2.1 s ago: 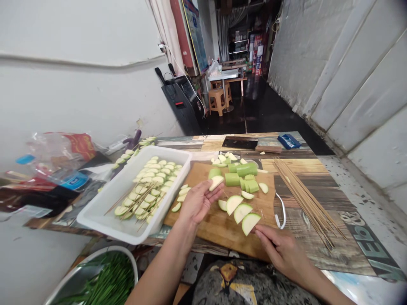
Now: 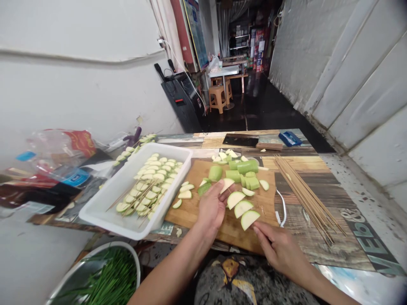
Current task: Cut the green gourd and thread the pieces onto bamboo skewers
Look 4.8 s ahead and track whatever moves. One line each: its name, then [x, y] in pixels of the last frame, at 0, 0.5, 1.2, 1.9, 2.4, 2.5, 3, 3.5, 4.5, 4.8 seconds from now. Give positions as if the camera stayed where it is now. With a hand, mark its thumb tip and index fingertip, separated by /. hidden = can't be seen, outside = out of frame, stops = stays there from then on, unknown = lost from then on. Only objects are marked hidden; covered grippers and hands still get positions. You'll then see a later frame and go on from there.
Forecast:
bamboo skewer with gourd slices: [243, 208] [243, 208] [242, 204] [143, 172] [125, 185] [128, 184] stops
half-moon gourd slice: [227, 185] [231, 187] [225, 190] [117, 182] [111, 202] [115, 198] stops
bamboo skewer: hidden hidden hidden hidden hidden hidden hidden hidden [244, 205] [234, 205]
half-moon gourd slice: [225, 202] [225, 202] [225, 202] [225, 202] [225, 202] [225, 202] [225, 202] [225, 202] [216, 187] [205, 182]
left hand: [223, 182]/[224, 181] [227, 183]/[231, 183] [218, 188]/[224, 187] [205, 210]/[210, 203] unknown
right hand: [258, 231]/[248, 230] [257, 231]/[246, 227] [258, 226]/[253, 221] [162, 164]/[165, 167] [135, 172]/[133, 169] [132, 171]/[129, 167] [229, 153]/[229, 155] [318, 197]/[320, 203] [260, 221]/[247, 205] [259, 231]/[246, 216]

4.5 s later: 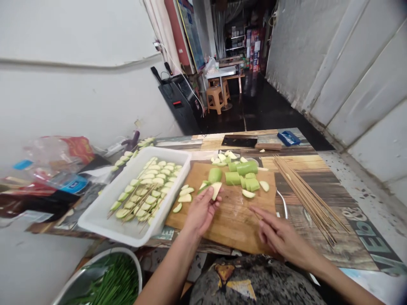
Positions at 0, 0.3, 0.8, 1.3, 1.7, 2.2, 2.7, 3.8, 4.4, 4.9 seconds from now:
bamboo skewer: [245, 208] [235, 208] [232, 210] [237, 209] [233, 199] [233, 199] [236, 201] [233, 202] [238, 201] [244, 201]
half-moon gourd slice: [216, 190] [205, 185] [205, 187] [215, 187] [220, 179] [222, 179] [226, 181] [226, 184] [240, 194] [246, 196]
left hand: [215, 187]/[219, 185] [203, 184]/[206, 182] [202, 185]/[206, 183] [213, 185]/[214, 183] [218, 175]/[218, 174] [218, 176]/[218, 177] [224, 179]/[221, 180] [223, 180]/[225, 181] [235, 187]/[241, 190] [242, 193]/[249, 192]
right hand: [261, 224]/[248, 207] [261, 233]/[247, 219] [263, 234]/[245, 219] [249, 224]/[240, 212] [245, 216]/[237, 209] [245, 215]/[237, 208] [243, 213]/[234, 208] [239, 213]/[230, 210] [240, 204]/[233, 209] [248, 208]/[241, 209]

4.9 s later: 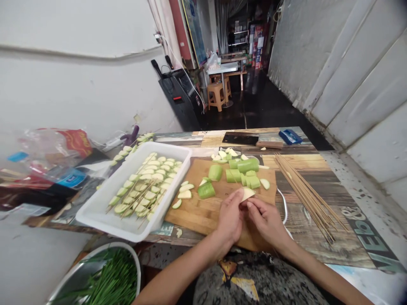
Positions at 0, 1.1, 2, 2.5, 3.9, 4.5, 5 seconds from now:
bamboo skewer: [245, 199] [262, 195] [256, 197] [245, 202] [245, 204] [247, 205] [248, 203]
half-moon gourd slice: [247, 194] [270, 202] [264, 205] [255, 214] [255, 215] [256, 216] [255, 212]
small gourd slice: hidden [234, 189] [248, 204] stops
half-moon gourd slice: hidden hidden hidden [228, 184] [229, 183] [233, 185] [245, 196]
left hand: [244, 191]/[250, 191] [239, 195]/[237, 182] [231, 185]/[233, 181] [229, 188]/[228, 178] [227, 184]/[228, 183] [231, 185]/[231, 184] [242, 194]/[240, 193]
right hand: [249, 206]/[242, 207] [274, 212]/[266, 214] [268, 215]/[260, 217] [262, 225]/[254, 228] [262, 226]/[254, 227] [262, 226]/[256, 230] [261, 222]/[255, 227]

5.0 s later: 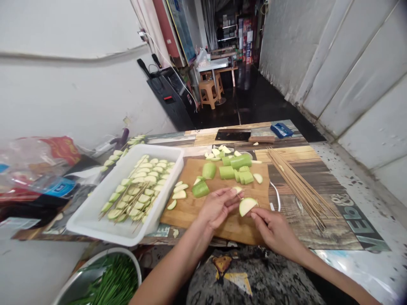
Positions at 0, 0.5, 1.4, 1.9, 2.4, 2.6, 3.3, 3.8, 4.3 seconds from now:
bamboo skewer: [241, 197] [268, 180] [266, 185] [264, 185] [237, 195] stops
half-moon gourd slice: [247, 206] [275, 188] [273, 193] [271, 193] [246, 203] stops
half-moon gourd slice: [237, 191] [268, 179] [266, 185] [264, 184] [238, 196] stops
half-moon gourd slice: hidden hidden hidden hidden [214, 172] [212, 174] [216, 177] [216, 177] [220, 178]
left hand: [234, 189]/[233, 188] [240, 192]/[237, 186] [225, 184]/[230, 172] [225, 184]/[228, 165] [212, 178]/[216, 166] [211, 174]/[214, 166] [213, 176]/[216, 173] [214, 175]/[217, 173] [219, 177]/[220, 174]
right hand: [253, 215]/[248, 220] [277, 200]/[269, 198] [278, 205]/[271, 203] [275, 205]/[267, 203] [253, 214]/[245, 216] [252, 214]/[245, 217] [250, 216]/[243, 219] [251, 215]/[244, 218] [251, 214]/[248, 222]

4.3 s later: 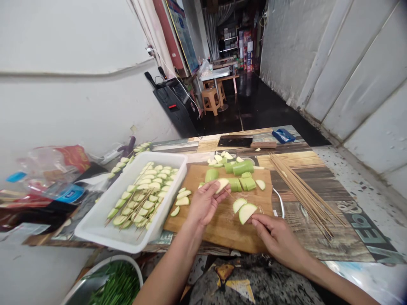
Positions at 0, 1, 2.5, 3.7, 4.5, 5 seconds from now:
bamboo skewer: [238, 203] [235, 201] [235, 197] [259, 196] [243, 210] [241, 211]
half-moon gourd slice: [247, 213] [242, 210] [243, 209] [266, 205] [252, 219] [250, 219]
half-moon gourd slice: [239, 204] [235, 203] [236, 197] [259, 196] [243, 210] [241, 211]
half-moon gourd slice: [222, 185] [226, 187] [226, 184] [254, 188] [236, 203] [234, 204]
left hand: [221, 183]/[222, 181] [223, 185]/[223, 185] [235, 190]/[240, 190] [229, 192]/[236, 176] [214, 183]/[218, 171] [212, 182]/[216, 180]
right hand: [254, 222]/[250, 230] [248, 219]/[243, 226] [247, 218]/[244, 225] [270, 215]/[265, 218] [259, 229]/[255, 238] [256, 228]/[253, 238]

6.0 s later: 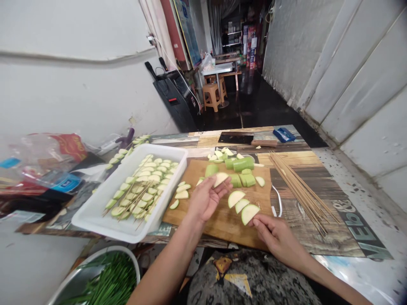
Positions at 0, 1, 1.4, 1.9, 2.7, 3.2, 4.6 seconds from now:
half-moon gourd slice: [221, 179] [224, 181] [226, 181] [228, 184] [228, 185] [229, 186] [215, 179]
left hand: [216, 176]/[219, 176] [223, 178]/[223, 179] [224, 180]/[225, 179] [221, 179]/[231, 178] [232, 186]/[233, 181] [233, 187]/[233, 184] [213, 181]/[213, 179]

